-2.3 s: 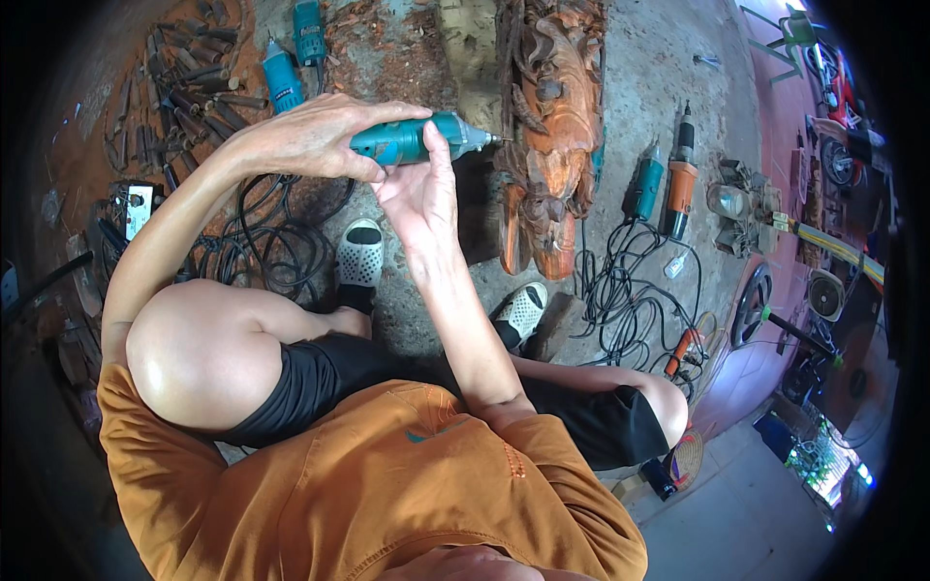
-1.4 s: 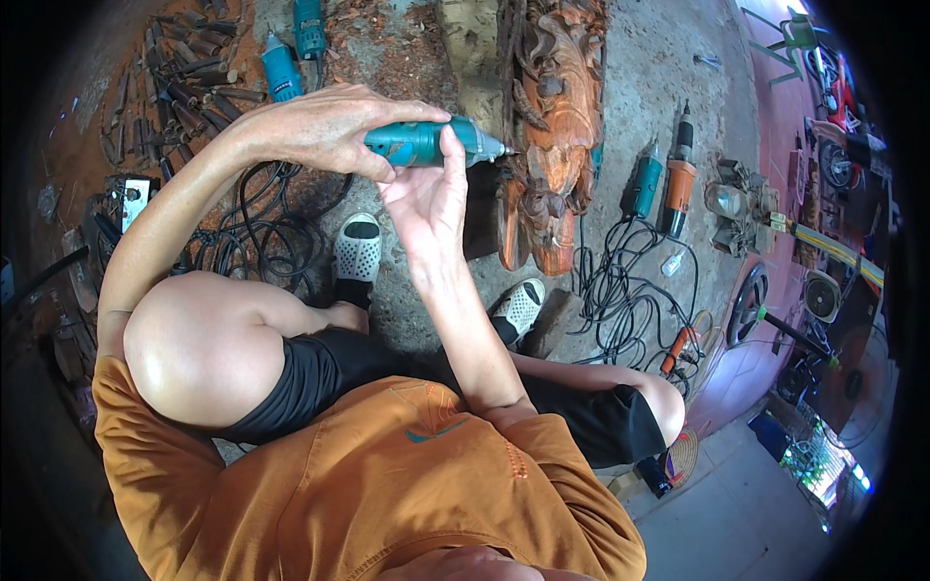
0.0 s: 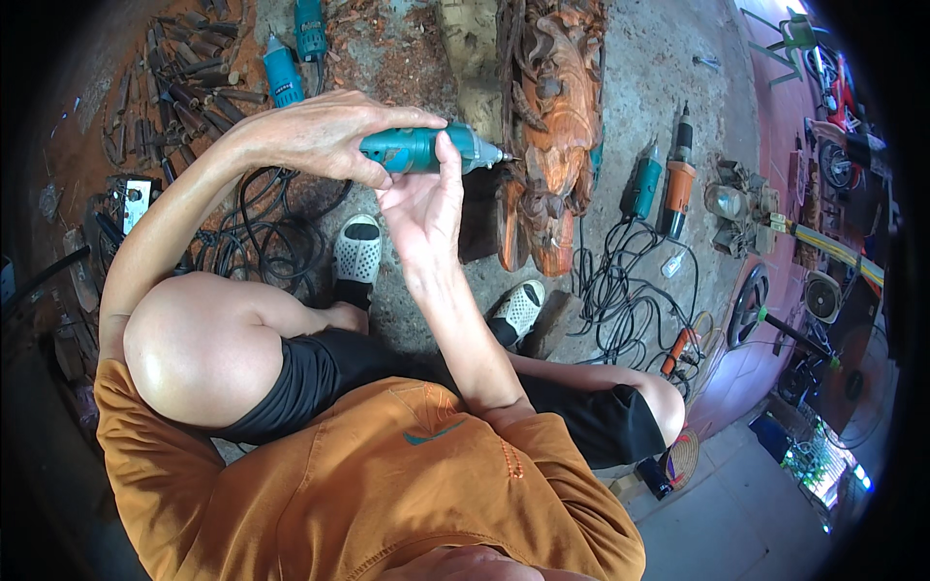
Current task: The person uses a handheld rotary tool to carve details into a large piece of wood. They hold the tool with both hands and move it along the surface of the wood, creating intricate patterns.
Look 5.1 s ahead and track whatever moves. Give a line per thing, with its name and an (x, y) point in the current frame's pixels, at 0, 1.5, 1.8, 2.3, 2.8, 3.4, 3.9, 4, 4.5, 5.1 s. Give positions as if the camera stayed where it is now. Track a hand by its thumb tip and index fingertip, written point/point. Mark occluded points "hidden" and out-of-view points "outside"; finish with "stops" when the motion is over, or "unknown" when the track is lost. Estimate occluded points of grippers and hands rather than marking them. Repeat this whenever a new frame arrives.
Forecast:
teal rotary carving tool: (421, 150) (396, 144) (398, 112) (416, 50) (437, 29) (439, 35) (434, 36) (436, 35) (431, 49) (444, 69)
left hand: (380, 196)/(432, 122) (346, 203)/(407, 105) (356, 170)/(400, 82) (396, 88)/(420, 25) (418, 57)/(448, 3) (417, 59)/(452, 9) (416, 60)/(448, 11) (418, 57)/(449, 8) (411, 77)/(445, 25) (415, 94)/(460, 46)
right hand: (450, 136)/(417, 124) (411, 130)/(386, 111) (401, 99)/(382, 87) (424, 35)/(407, 32) (456, 15)/(431, 12) (460, 22)/(433, 16) (454, 23)/(428, 19) (455, 22)/(430, 17) (452, 36)/(427, 30) (467, 59)/(438, 51)

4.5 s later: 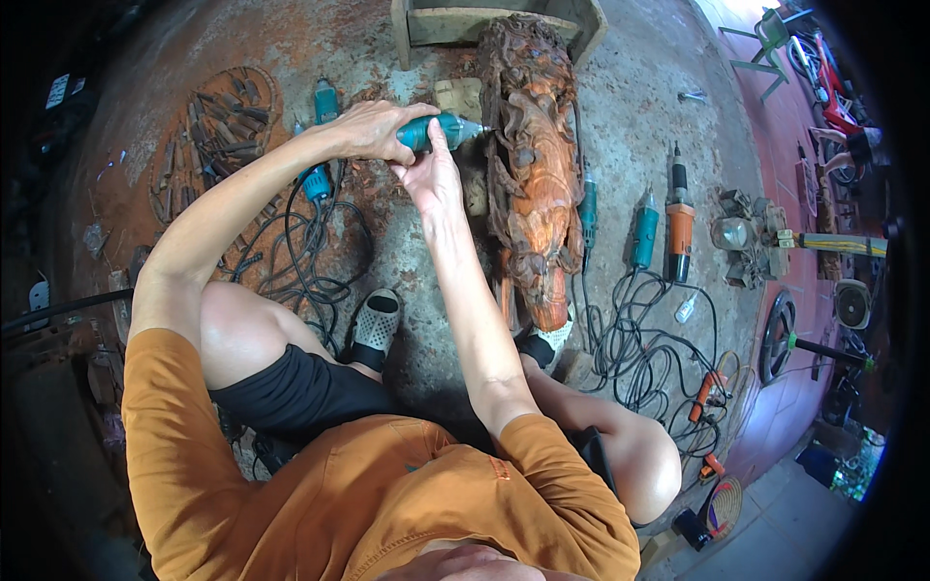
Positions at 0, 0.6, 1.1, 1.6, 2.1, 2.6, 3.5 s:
teal rotary carving tool: (423, 134) (435, 150) (430, 146) (435, 149) (425, 128) (429, 110) (432, 95)
left hand: (406, 160)/(432, 111) (411, 175)/(446, 128) (410, 171)/(441, 121) (415, 173)/(446, 125) (408, 155)/(431, 105) (417, 138)/(433, 88) (423, 119)/(440, 71)
right hand: (437, 120)/(420, 116) (452, 140)/(431, 134) (445, 134)/(426, 130) (451, 137)/(432, 133) (437, 115)/(421, 112) (439, 97)/(424, 96) (442, 80)/(427, 82)

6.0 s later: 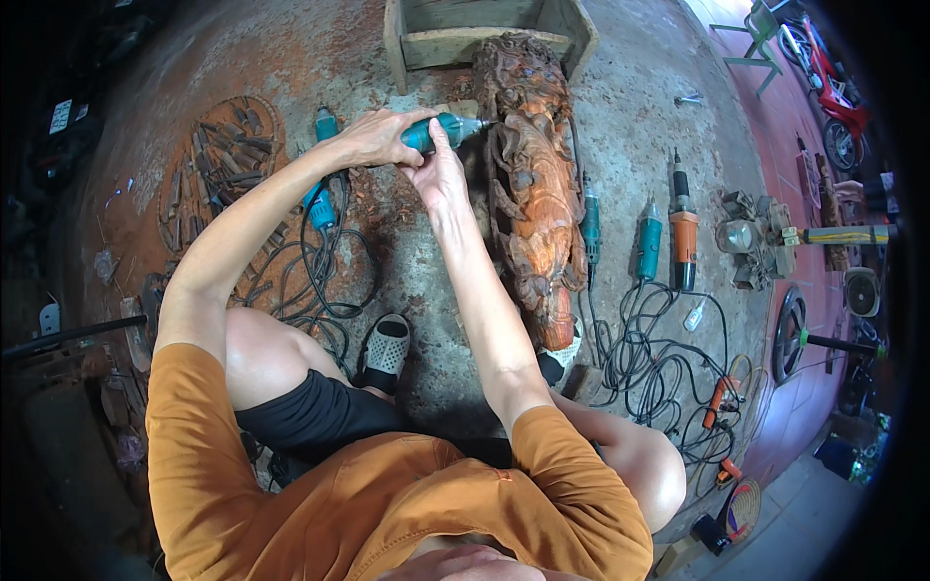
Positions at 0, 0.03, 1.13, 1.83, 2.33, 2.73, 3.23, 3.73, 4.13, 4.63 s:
teal rotary carving tool: (426, 135) (426, 135) (436, 131) stops

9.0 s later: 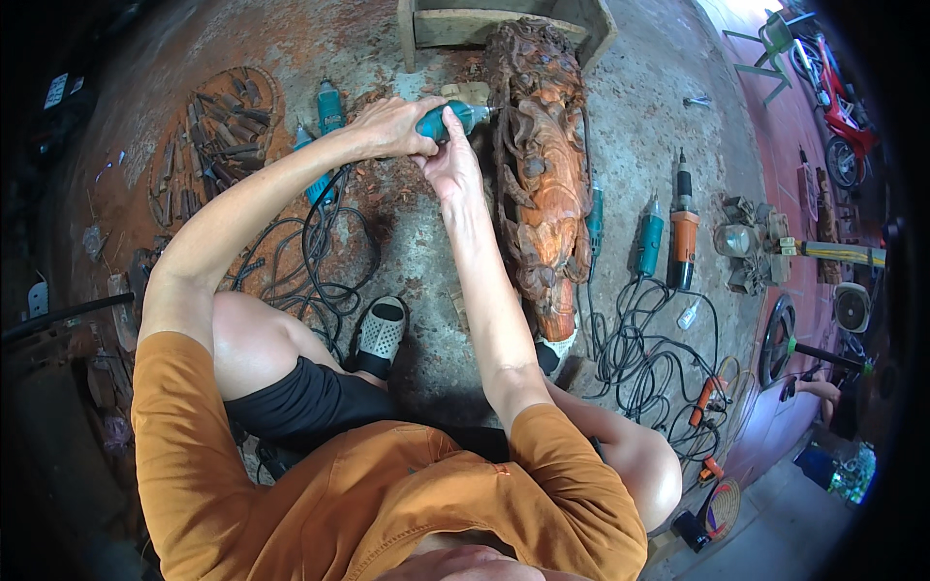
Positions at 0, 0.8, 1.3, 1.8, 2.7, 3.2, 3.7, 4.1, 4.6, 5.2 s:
teal rotary carving tool: (437, 122) (434, 130) (434, 128) (434, 141) (447, 159) (426, 141) (427, 132) (439, 128) (441, 129) (437, 139)
left hand: (429, 151)/(442, 99) (424, 161)/(439, 105) (424, 155)/(440, 103) (419, 166)/(446, 115) (427, 183)/(459, 133) (408, 172)/(435, 115) (414, 163)/(440, 106) (425, 159)/(448, 101) (426, 159)/(450, 103) (420, 165)/(449, 110)
right hand: (449, 109)/(435, 109) (445, 118)/(430, 116) (448, 114)/(433, 111) (450, 126)/(432, 123) (463, 147)/(448, 143) (441, 130)/(426, 126) (442, 123)/(430, 118) (454, 117)/(439, 112) (456, 118)/(439, 113) (454, 128)/(435, 122)

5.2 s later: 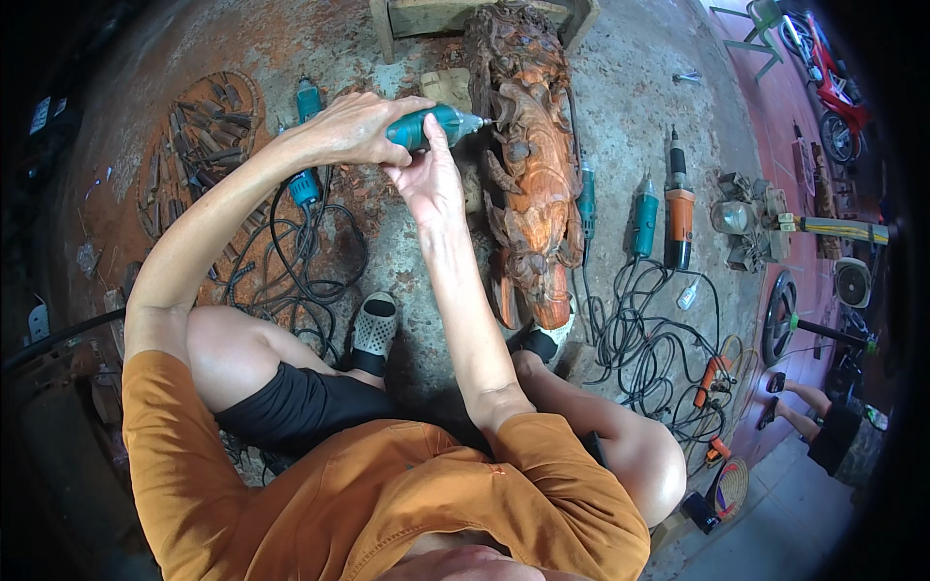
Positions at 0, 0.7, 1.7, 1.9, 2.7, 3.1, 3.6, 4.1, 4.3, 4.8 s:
teal rotary carving tool: (417, 131) (419, 127) (426, 124) (424, 126) (402, 148) (403, 170) (409, 162) stops
left hand: (401, 159)/(427, 101) (398, 154)/(427, 96) (409, 153)/(432, 94) (406, 156)/(431, 97) (381, 188)/(403, 124) (385, 206)/(406, 146) (389, 193)/(411, 137) stops
right hand: (434, 119)/(415, 113) (435, 115)/(414, 109) (443, 111)/(424, 106) (440, 114)/(421, 109) (412, 137)/(395, 133) (410, 162)/(398, 158) (418, 150)/(404, 147) stops

